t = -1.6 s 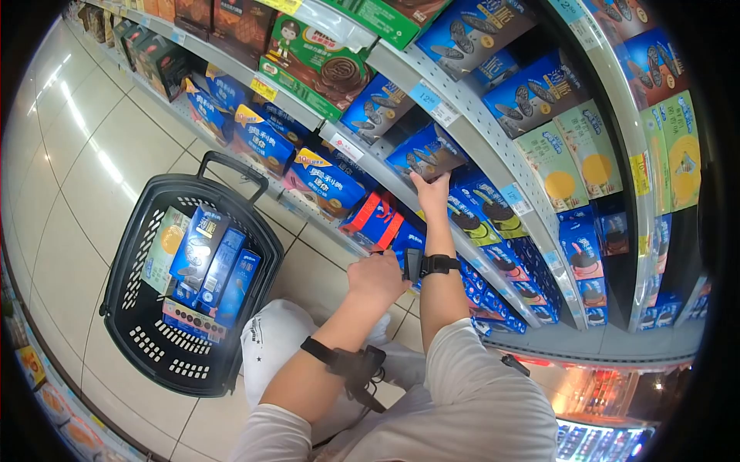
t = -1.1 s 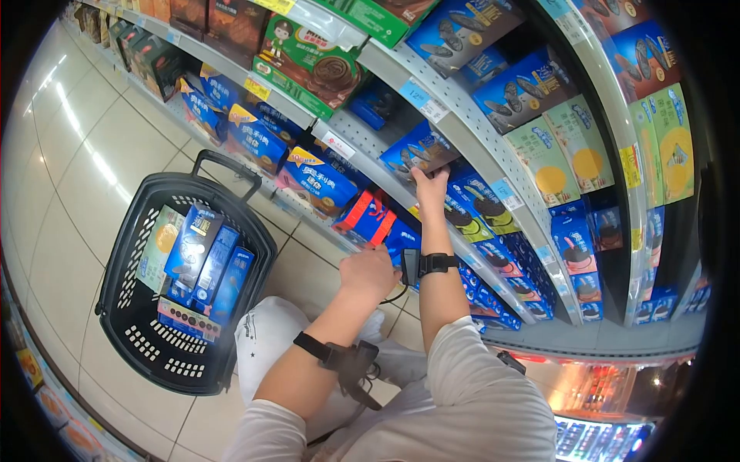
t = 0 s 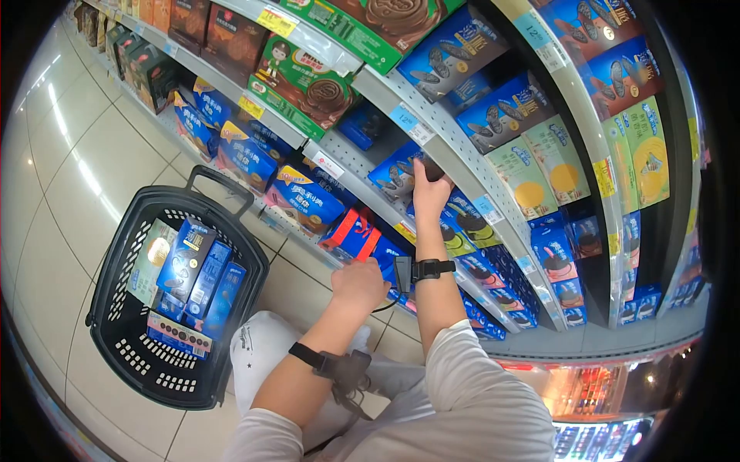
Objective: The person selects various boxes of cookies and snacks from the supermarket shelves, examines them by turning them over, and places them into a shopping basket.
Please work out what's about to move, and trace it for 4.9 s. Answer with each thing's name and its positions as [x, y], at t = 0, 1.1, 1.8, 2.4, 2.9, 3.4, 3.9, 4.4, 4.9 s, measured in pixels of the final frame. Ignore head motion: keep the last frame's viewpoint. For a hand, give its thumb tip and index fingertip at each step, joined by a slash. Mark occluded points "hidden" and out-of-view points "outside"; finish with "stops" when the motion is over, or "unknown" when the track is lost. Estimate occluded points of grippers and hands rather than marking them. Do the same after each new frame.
right hand: [419, 161]/[447, 155] [426, 172]/[440, 158] [409, 184]/[414, 160] [399, 169]/[408, 156] [403, 173]/[401, 168] [401, 173]/[399, 169] [401, 172]/[401, 166] [379, 160]/[385, 151] [386, 153]/[388, 140]

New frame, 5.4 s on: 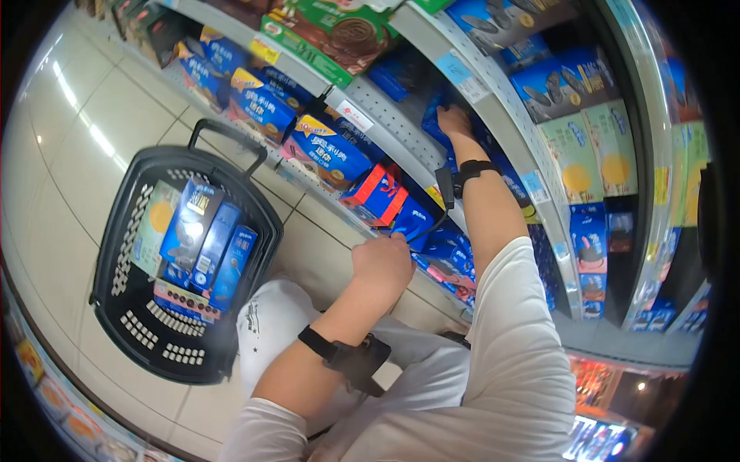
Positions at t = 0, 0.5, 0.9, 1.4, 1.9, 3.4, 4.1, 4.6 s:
blue and gray Oreo Thins box: [442, 118] [436, 121] [440, 117] [459, 225] [470, 247] [440, 140] [450, 147] [450, 147]
left hand: [411, 264]/[392, 244] [414, 258]/[389, 239] [400, 247]/[387, 226] [458, 287]/[474, 221] [460, 289]/[476, 248] [438, 131]/[438, 118] [420, 133]/[424, 117] [442, 136]/[443, 121]
right hand: [440, 105]/[457, 100] [426, 107]/[458, 98] [438, 122]/[464, 109] [477, 243]/[458, 219] [474, 260]/[451, 245] [398, 249]/[409, 216] [446, 222]/[455, 219] [445, 227]/[454, 223]

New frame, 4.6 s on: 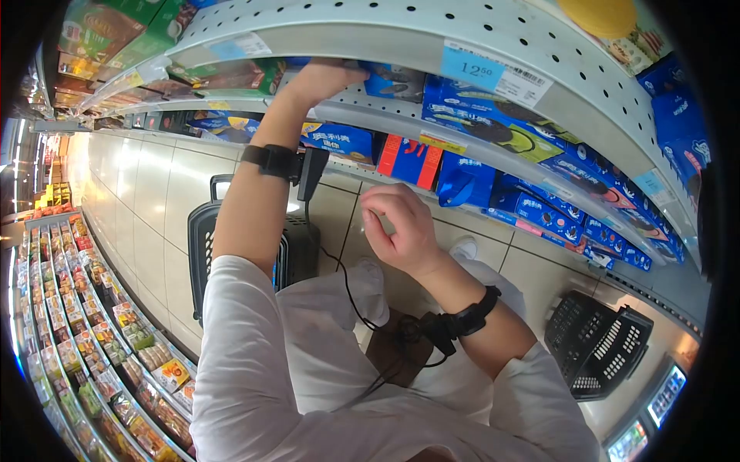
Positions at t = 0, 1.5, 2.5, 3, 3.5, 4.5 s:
left hand: [368, 77]/[368, 55] [363, 60]/[363, 41] [357, 90]/[357, 83] [342, 81]/[351, 65] [319, 38]/[341, 22] unknown
right hand: [370, 211]/[370, 206] [373, 210]/[370, 201] [373, 204]/[373, 188] [395, 173]/[401, 147] [408, 152]/[421, 119] [413, 150]/[426, 117]

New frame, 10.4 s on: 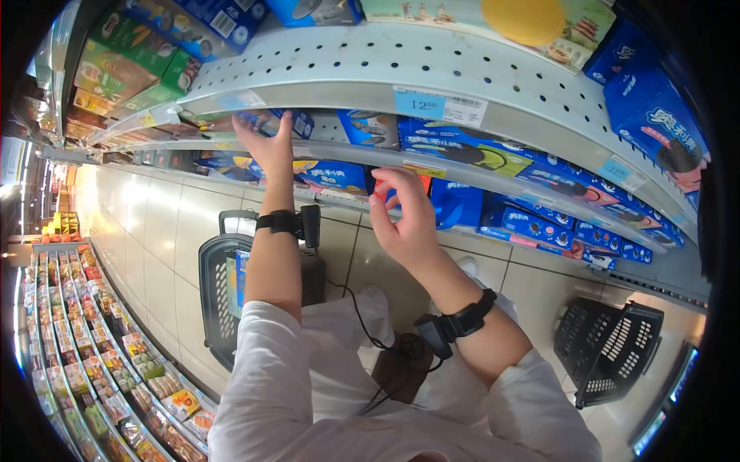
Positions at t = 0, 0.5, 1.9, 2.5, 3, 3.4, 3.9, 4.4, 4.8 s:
left hand: [290, 113]/[235, 116] [295, 114]/[235, 115] [379, 324]/[379, 308] [422, 320]/[428, 312] [412, 324]/[420, 315] [413, 315]/[418, 309] [393, 311]/[400, 305] [395, 319]/[399, 309] [392, 323]/[397, 310]
right hand: [376, 199]/[378, 173] [375, 199]/[376, 172] [396, 282]/[396, 277] [512, 346]/[517, 351] [507, 353]/[512, 350] [505, 369]/[513, 362] unknown

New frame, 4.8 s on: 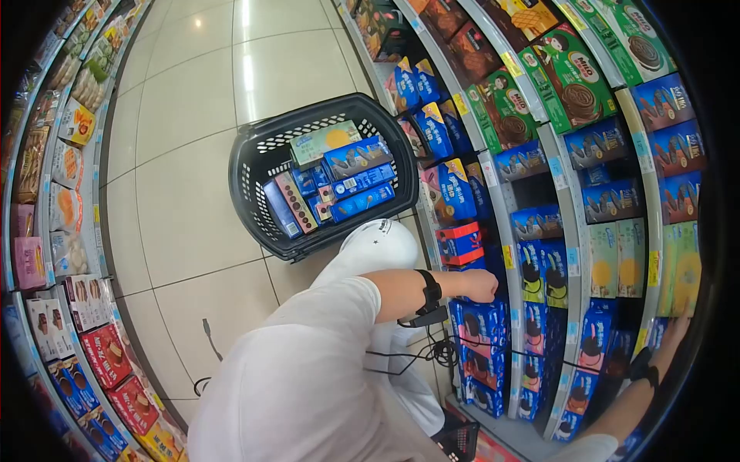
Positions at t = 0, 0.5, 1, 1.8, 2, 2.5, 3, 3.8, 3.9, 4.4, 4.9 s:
green and yellow Oreo box: [684, 269] [689, 284] [676, 342] [489, 367] [473, 364] [453, 353] [453, 360] [474, 337] [490, 311] [435, 136] [326, 140]
left hand: [489, 299]/[488, 296] [488, 303]/[485, 299] [483, 308]/[482, 305] [501, 333]/[491, 342] [493, 337]/[486, 339] [473, 339]/[466, 331] [472, 342]/[465, 334] [486, 330]/[483, 318] [500, 306]/[494, 296] [418, 155]/[421, 155] [315, 156]/[318, 160]
right hand: [689, 299]/[686, 300] [688, 321]/[688, 318] [665, 376]/[668, 366] [492, 400]/[495, 388] [479, 394]/[478, 380] [458, 387]/[455, 370] [461, 396]/[458, 380] [464, 392]/[461, 374] [465, 392]/[461, 374] [461, 388]/[460, 372] [464, 384]/[455, 366]

